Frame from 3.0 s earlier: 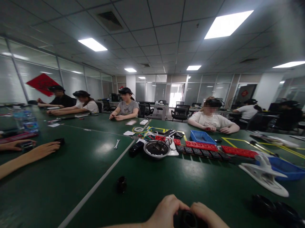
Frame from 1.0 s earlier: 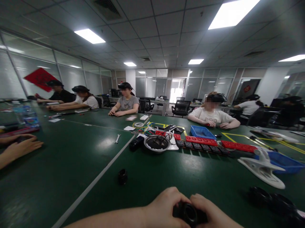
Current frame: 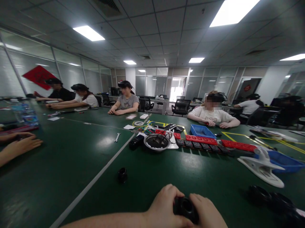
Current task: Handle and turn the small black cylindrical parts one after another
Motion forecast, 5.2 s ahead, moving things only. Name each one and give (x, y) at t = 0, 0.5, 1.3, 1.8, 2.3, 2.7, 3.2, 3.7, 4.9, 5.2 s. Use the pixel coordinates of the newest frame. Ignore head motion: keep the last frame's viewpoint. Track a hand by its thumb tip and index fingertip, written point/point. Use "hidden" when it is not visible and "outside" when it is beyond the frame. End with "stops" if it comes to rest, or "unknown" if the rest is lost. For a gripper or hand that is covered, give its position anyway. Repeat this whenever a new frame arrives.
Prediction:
left hand: outside/(182, 200) outside/(188, 204) outside/(183, 203) outside/(186, 207) outside/(189, 202) outside/(183, 201) outside/(185, 203) outside/(188, 203) outside/(186, 203) outside/(187, 206)
right hand: (185, 224)/(187, 210) outside/(188, 214) (185, 224)/(187, 213) outside/(191, 218) outside/(186, 215) (185, 226)/(189, 214) (187, 227)/(188, 214) outside/(186, 214) outside/(184, 208) (187, 224)/(191, 217)

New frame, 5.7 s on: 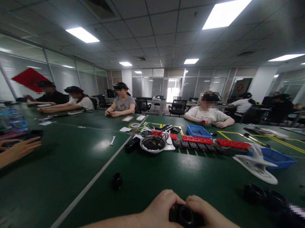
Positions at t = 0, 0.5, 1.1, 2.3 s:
right hand: outside/(185, 224) outside/(180, 211) outside/(182, 215) outside/(183, 212)

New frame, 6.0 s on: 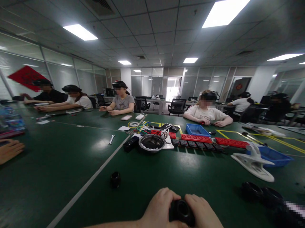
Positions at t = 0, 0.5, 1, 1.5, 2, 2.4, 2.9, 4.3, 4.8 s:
black cylindrical plastic fitting: (181, 210) (184, 217) (184, 216) (182, 214) (181, 213) (182, 215) stops
left hand: outside/(179, 205) outside/(185, 209) outside/(187, 208) outside/(183, 208) outside/(180, 205) outside/(181, 207) outside/(184, 209) outside/(181, 208) outside/(182, 207)
right hand: (181, 227)/(182, 212) outside/(186, 218) outside/(187, 222) outside/(180, 211) outside/(181, 210) outside/(185, 217) outside/(185, 222) outside/(185, 220) outside/(183, 219)

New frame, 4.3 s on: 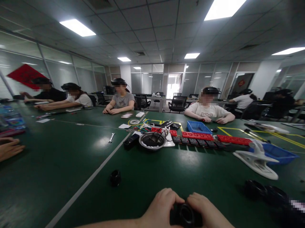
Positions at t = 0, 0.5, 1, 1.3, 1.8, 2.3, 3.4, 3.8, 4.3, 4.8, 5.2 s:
black cylindrical plastic fitting: (185, 215) (184, 215) (183, 211) (184, 212) (185, 215) (185, 214) (183, 214) (185, 218) (182, 214) (185, 217) (182, 209)
left hand: outside/(182, 207) outside/(183, 206) outside/(180, 204) outside/(183, 206) outside/(184, 208) outside/(184, 207) outside/(182, 212) outside/(187, 213) (180, 227)/(181, 210) outside/(190, 212) (183, 226)/(183, 205)
right hand: outside/(187, 219) outside/(185, 218) outside/(183, 212) outside/(185, 218) outside/(184, 219) outside/(180, 213) outside/(188, 217) outside/(187, 220) outside/(186, 213) outside/(187, 220) outside/(185, 211)

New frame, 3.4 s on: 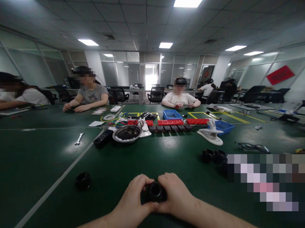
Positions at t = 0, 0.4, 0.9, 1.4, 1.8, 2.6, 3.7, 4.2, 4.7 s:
left hand: (152, 205)/(153, 190) (152, 208)/(157, 190) (151, 203)/(153, 189) (155, 210)/(159, 188) (153, 202)/(154, 185) (154, 203)/(155, 184) (155, 206)/(156, 186) (153, 203)/(156, 183) (153, 199)/(152, 183)
right hand: (153, 212)/(159, 192) (161, 211)/(158, 195) (151, 212)/(158, 190) (160, 210)/(158, 195) (150, 211)/(157, 189) (155, 215)/(153, 186) (159, 213)/(160, 191) (159, 210)/(156, 192) (150, 205)/(158, 188)

